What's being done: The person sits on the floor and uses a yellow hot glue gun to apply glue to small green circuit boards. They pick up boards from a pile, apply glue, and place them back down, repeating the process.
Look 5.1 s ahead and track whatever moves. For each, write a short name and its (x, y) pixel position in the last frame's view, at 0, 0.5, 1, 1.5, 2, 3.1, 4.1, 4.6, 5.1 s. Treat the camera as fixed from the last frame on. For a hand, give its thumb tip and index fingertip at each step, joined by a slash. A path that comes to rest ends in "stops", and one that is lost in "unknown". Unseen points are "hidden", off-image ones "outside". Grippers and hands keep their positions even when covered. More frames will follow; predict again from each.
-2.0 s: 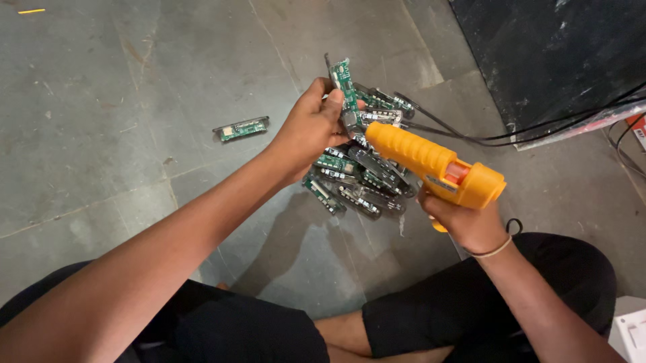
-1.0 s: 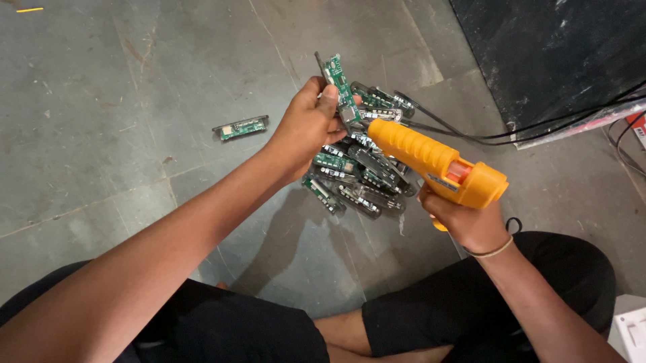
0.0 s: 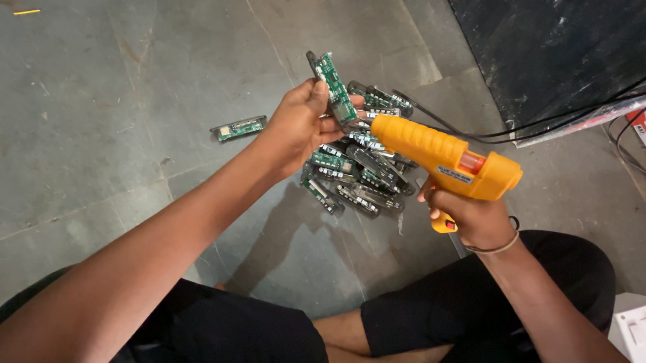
yellow hot glue gun: (447, 159) (448, 160) (445, 161) (442, 162) (450, 159) (439, 165) (476, 141) (469, 142) (467, 141)
green circuit board with black panel: (334, 90) (335, 93) (330, 91) (331, 92) (334, 95) (333, 94) (240, 101) (232, 110) (220, 106)
left hand: (322, 80)/(344, 90) (325, 86)/(345, 92) (320, 84)/(342, 89) (323, 84)/(341, 91) (324, 83)/(347, 93) (322, 85)/(343, 92) (237, 103)/(238, 99) (215, 100)/(225, 90) (310, 164)/(313, 160)
right hand: (434, 197)/(428, 180) (433, 196)/(429, 182) (430, 197)/(425, 183) (428, 198)/(425, 188) (432, 195)/(429, 182) (426, 200)/(423, 188) (451, 171)/(455, 137) stops

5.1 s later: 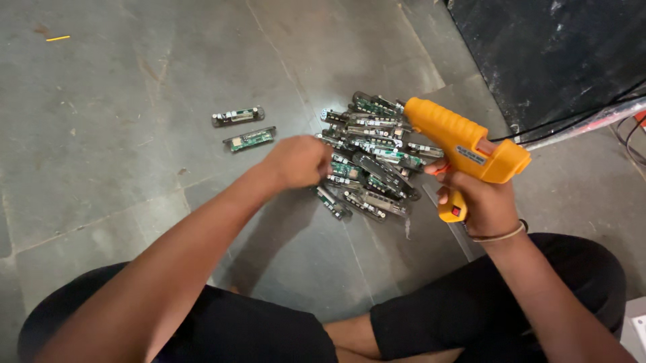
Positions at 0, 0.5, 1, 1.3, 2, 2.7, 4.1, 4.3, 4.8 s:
yellow hot glue gun: (466, 142) (469, 141) (450, 159) (447, 158) (455, 149) (457, 147) (422, 170) stops
green circuit board with black panel: (333, 203) (334, 202) (336, 132) (334, 115) (340, 136) (332, 124) (348, 133) stops
left hand: (320, 169)/(323, 166) (327, 200)/(326, 194) (332, 136)/(349, 125) (330, 117)/(338, 103) (329, 120)/(344, 122) (331, 109)/(341, 118) (344, 121)/(353, 126) stops
right hand: (450, 175)/(454, 143) (455, 175)/(454, 141) (437, 198)/(427, 180) (439, 195)/(424, 176) (441, 189)/(427, 175) (445, 184)/(429, 172) (408, 202)/(411, 188) (407, 203)/(410, 192) (411, 207)/(414, 192)

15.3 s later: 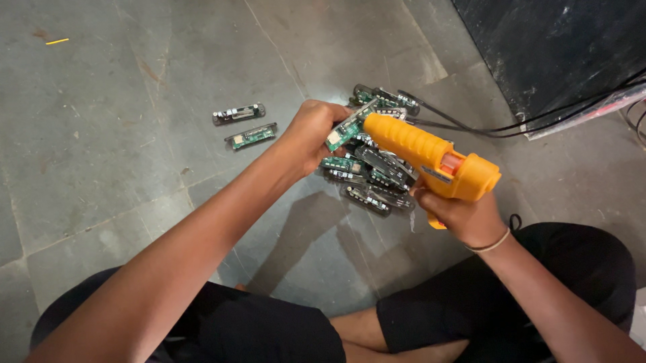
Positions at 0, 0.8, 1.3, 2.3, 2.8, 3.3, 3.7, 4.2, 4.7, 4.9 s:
green circuit board with black panel: (350, 125) (343, 136) (346, 129) stops
left hand: (349, 113)/(362, 119) (343, 125)/(352, 132) (345, 118)/(356, 126) stops

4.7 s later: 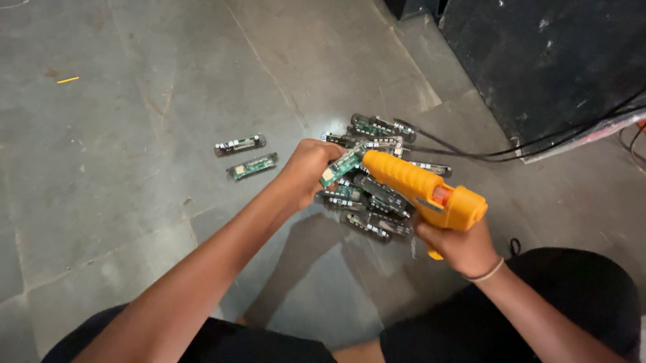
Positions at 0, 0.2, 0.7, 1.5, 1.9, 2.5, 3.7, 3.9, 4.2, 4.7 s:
yellow hot glue gun: (425, 191) (422, 189) (420, 190) (429, 187) (438, 181) (438, 179) (440, 180) stops
right hand: (417, 227)/(421, 209) (417, 225)/(419, 205) (411, 227)/(413, 209) (418, 224)/(421, 206) (431, 222)/(430, 185) (432, 217)/(422, 183) (434, 223)/(428, 188) (432, 220)/(426, 194) (437, 220)/(432, 186) (432, 218)/(427, 187)

